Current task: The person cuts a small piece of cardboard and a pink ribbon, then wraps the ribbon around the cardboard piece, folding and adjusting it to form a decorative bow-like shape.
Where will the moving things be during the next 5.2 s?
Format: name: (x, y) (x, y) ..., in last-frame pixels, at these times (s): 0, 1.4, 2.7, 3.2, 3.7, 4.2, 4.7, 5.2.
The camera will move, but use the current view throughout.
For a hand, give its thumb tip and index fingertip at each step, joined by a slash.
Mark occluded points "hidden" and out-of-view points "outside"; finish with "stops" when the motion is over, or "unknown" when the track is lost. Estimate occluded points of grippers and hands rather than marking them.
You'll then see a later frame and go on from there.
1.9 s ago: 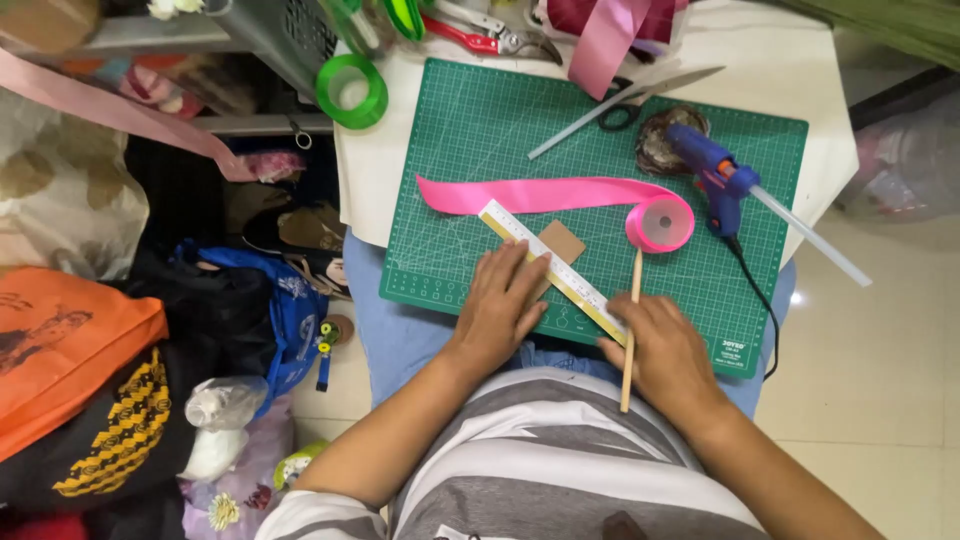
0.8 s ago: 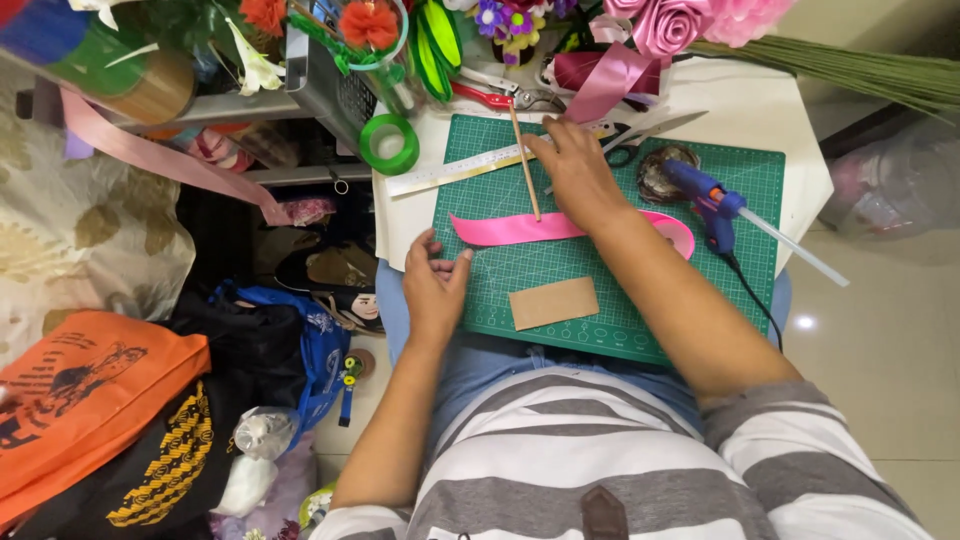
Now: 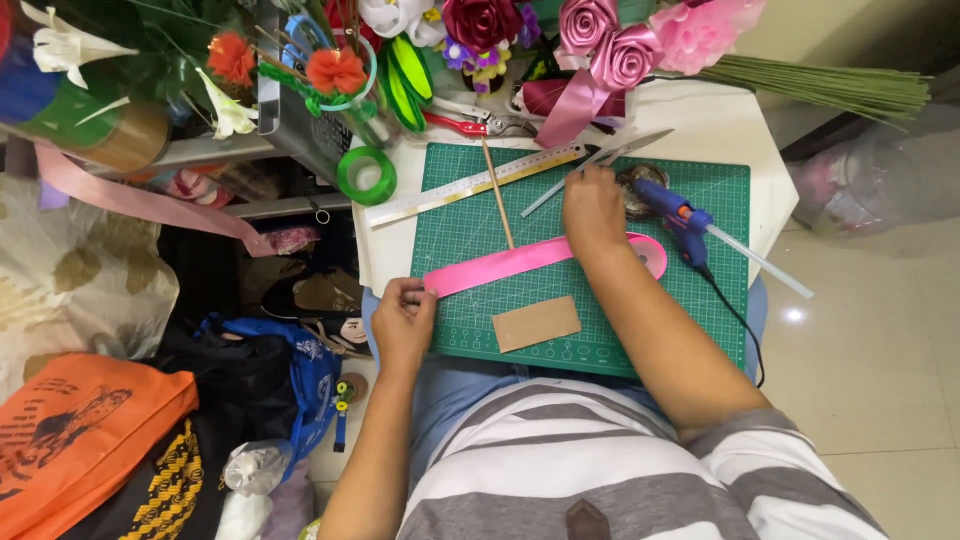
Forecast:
black-handled scissors: (612, 154) (539, 285) (622, 355) (620, 337) (619, 337) (616, 337) (615, 333) (609, 329)
larger brown cardboard rectangle: (535, 324) (535, 324) (564, 273) (578, 279) (576, 281) (571, 278) stops
left hand: (431, 294)/(420, 289) (540, 284)/(558, 283) (560, 274)/(561, 279) (574, 287)/(579, 291) stops
right hand: (581, 185)/(576, 184) (560, 323)/(567, 300) (623, 397)/(607, 373) (616, 375)/(606, 359) (610, 373)/(609, 362) (602, 369)/(608, 359) (601, 367)/(602, 359) (593, 357)/(601, 353)

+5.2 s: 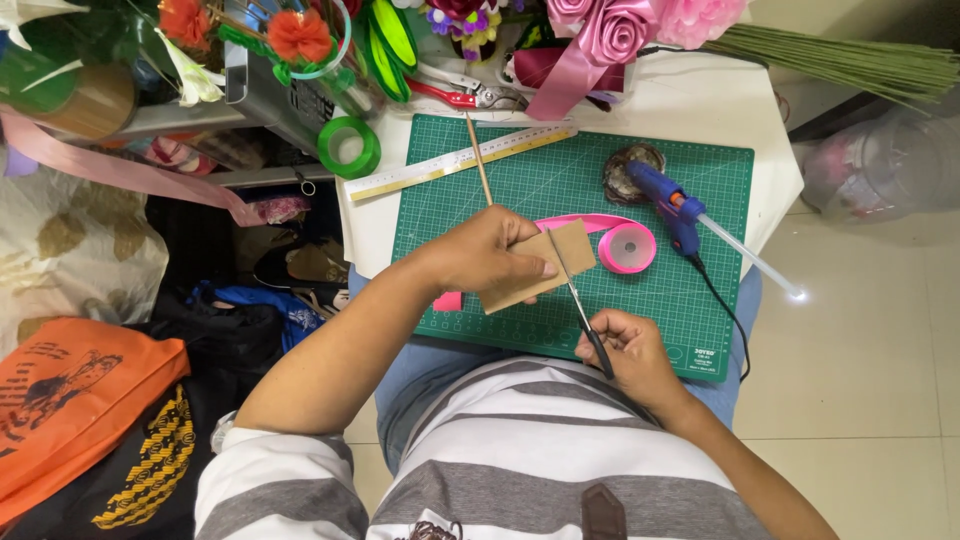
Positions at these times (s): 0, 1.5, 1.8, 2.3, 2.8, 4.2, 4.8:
black-handled scissors: (583, 318) (574, 297) (579, 323) (582, 309) hidden (565, 321) (565, 321)
larger brown cardboard rectangle: (533, 268) (518, 270) (480, 208) (500, 209) (497, 209) (501, 218) (497, 246)
left hand: (547, 274)/(547, 276) (548, 272)/(550, 271) (489, 205)/(489, 183) (509, 234)/(472, 198) (439, 292)/(441, 282) (473, 218)/(475, 203) (494, 256)/(493, 224)
right hand: (569, 344)/(579, 340) (561, 318)/(568, 318) (599, 351)/(606, 329) (604, 334)/(608, 324) (488, 280)/(469, 247) (553, 218)/(548, 207) (528, 244)/(518, 234)

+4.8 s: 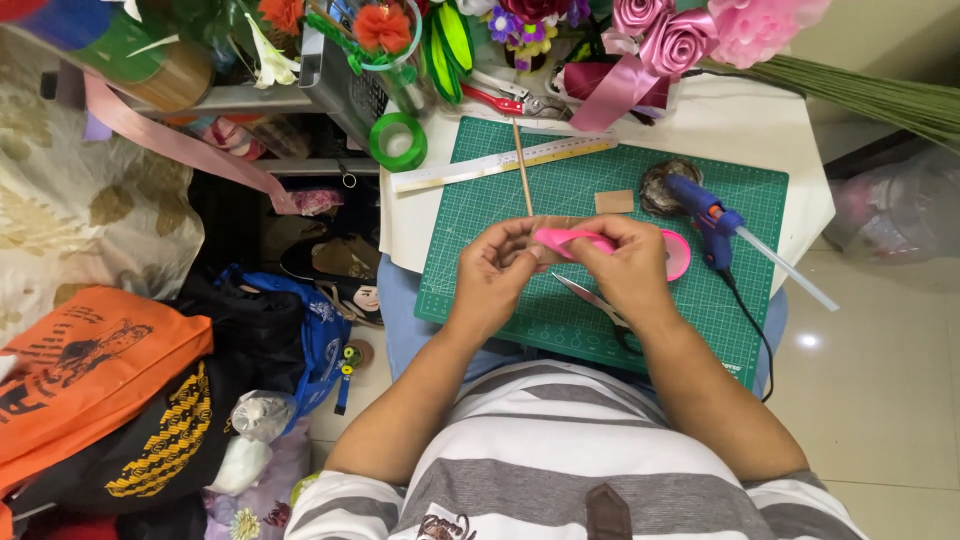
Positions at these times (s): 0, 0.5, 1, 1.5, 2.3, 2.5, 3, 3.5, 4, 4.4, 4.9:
larger brown cardboard rectangle: (543, 240) (577, 266) (581, 281) (572, 267) (568, 267) (568, 267) (541, 253) (528, 252) (521, 271) (522, 287) (508, 270)
left hand: (539, 250)/(540, 220) (545, 262)/(528, 218) (551, 276)/(530, 213) (546, 269)/(527, 214) (556, 267)/(549, 244) (556, 271)/(548, 245) (518, 248)/(511, 234) (505, 245)/(499, 236) (517, 268)/(513, 244) (550, 281)/(548, 273) (533, 261)/(529, 255)
right hand: (572, 242)/(564, 231) (566, 250)/(566, 234) (561, 263)/(555, 262) (562, 271)/(561, 255) (562, 276)/(562, 261) (561, 276)/(560, 261) (561, 269)/(554, 254) (556, 265)/(555, 259) (556, 274)/(556, 278) (559, 281)/(561, 286) (636, 345)/(641, 324)

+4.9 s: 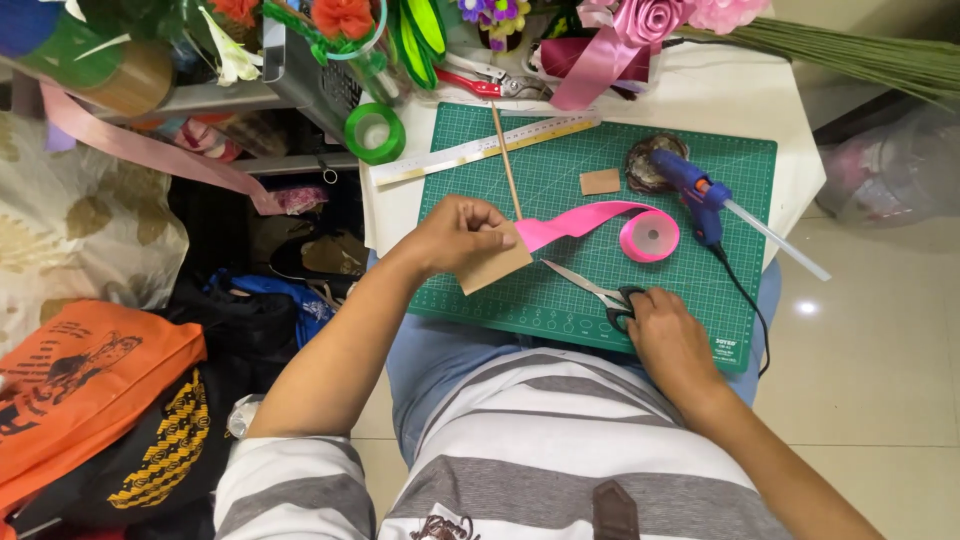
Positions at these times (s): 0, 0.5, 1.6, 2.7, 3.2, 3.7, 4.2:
black-handled scissors: (603, 294) (611, 308) (563, 294) (565, 299) (572, 296) (622, 295) (632, 296)
larger brown cardboard rectangle: (492, 258) (485, 259) (507, 264) (502, 262) (493, 247) (468, 225) (471, 210)
short bright pink ribbon piece: hidden hidden hidden hidden hidden (480, 191) (441, 147)
left hand: (517, 248)/(513, 242) (509, 245)/(506, 239) (531, 252)/(529, 244) (527, 253)/(525, 244) (508, 226)/(508, 215) (473, 200)/(472, 179) (443, 146)/(444, 134)
right hand: (630, 326)/(634, 304) (638, 338)/(644, 325) (568, 334)/(561, 321) (557, 331)/(567, 324) (586, 330)/(592, 310) (646, 318)/(640, 311) (538, 244)/(525, 225)

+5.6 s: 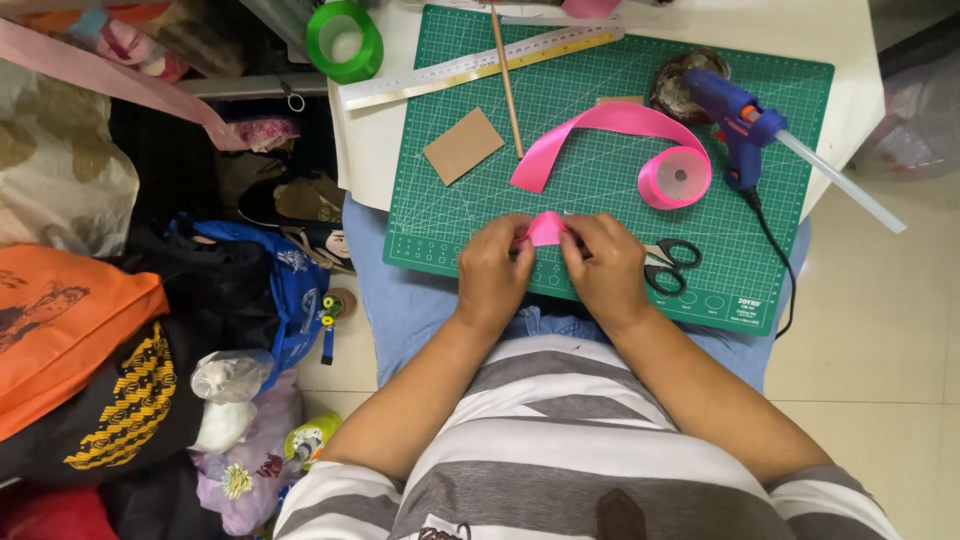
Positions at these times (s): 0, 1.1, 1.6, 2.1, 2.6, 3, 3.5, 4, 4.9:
short bright pink ribbon piece: (546, 229) (544, 229) (546, 229) (547, 229) (545, 228) (544, 229) (545, 230) (548, 232) (574, 51)
left hand: (525, 239)/(529, 224) (529, 253)/(537, 228) (525, 259)/(539, 226) (510, 254)/(538, 229) (506, 254)/(538, 230) (505, 253)/(538, 229) (506, 254)/(538, 230) (526, 233)/(531, 217) (471, 145)/(452, 127)
right hand: (564, 231)/(562, 222) (563, 243)/(556, 238) (584, 242)/(557, 238) (599, 233)/(559, 237) (592, 248)/(556, 242) (590, 253)/(553, 242) (592, 247)/(551, 238) (565, 228)/(565, 204) (549, 159)/(555, 159)

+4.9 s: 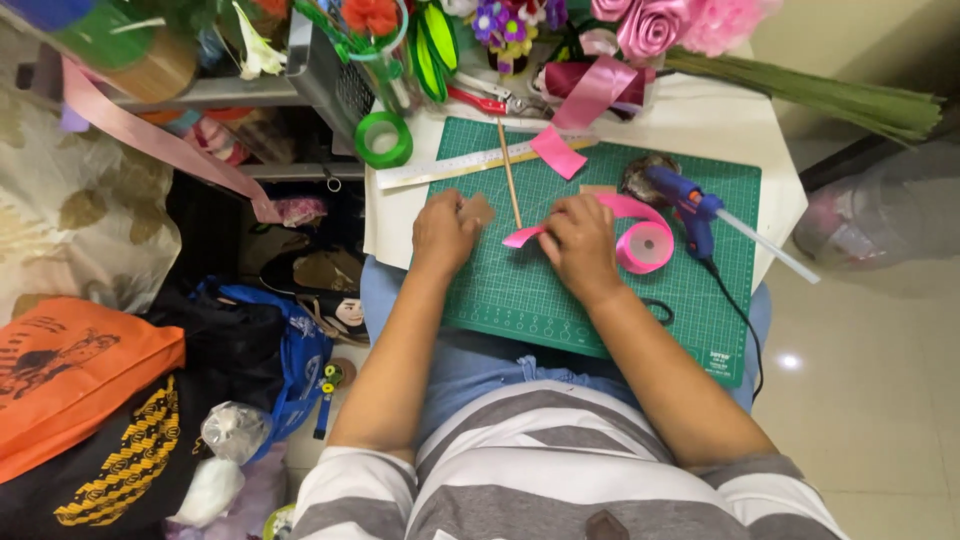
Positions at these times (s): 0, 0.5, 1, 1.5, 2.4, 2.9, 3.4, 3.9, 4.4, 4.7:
larger brown cardboard rectangle: (471, 214) (497, 241) (421, 244) (300, 272) (55, 405) (5, 461) (141, 379) (255, 311) (569, 266) (570, 268)
roll of bright pink ribbon: (645, 246) (628, 246) (597, 250) (591, 243) (596, 250) (600, 241) (592, 228) (618, 222) (629, 226) (626, 225)
left hand: (477, 222)/(462, 208) (491, 241)/(502, 218) (406, 240)/(409, 216) (273, 267)/(275, 241) (5, 410)/(0, 376) outside unknown
right hand: (542, 232)/(546, 232) (513, 249)/(513, 247) (559, 269)/(604, 212) (573, 259)/(575, 236) (576, 258)/(574, 239) (583, 252)/(590, 210) (584, 251)/(575, 203) (562, 265)/(553, 213) (570, 278)/(571, 276) (567, 280)/(573, 278)

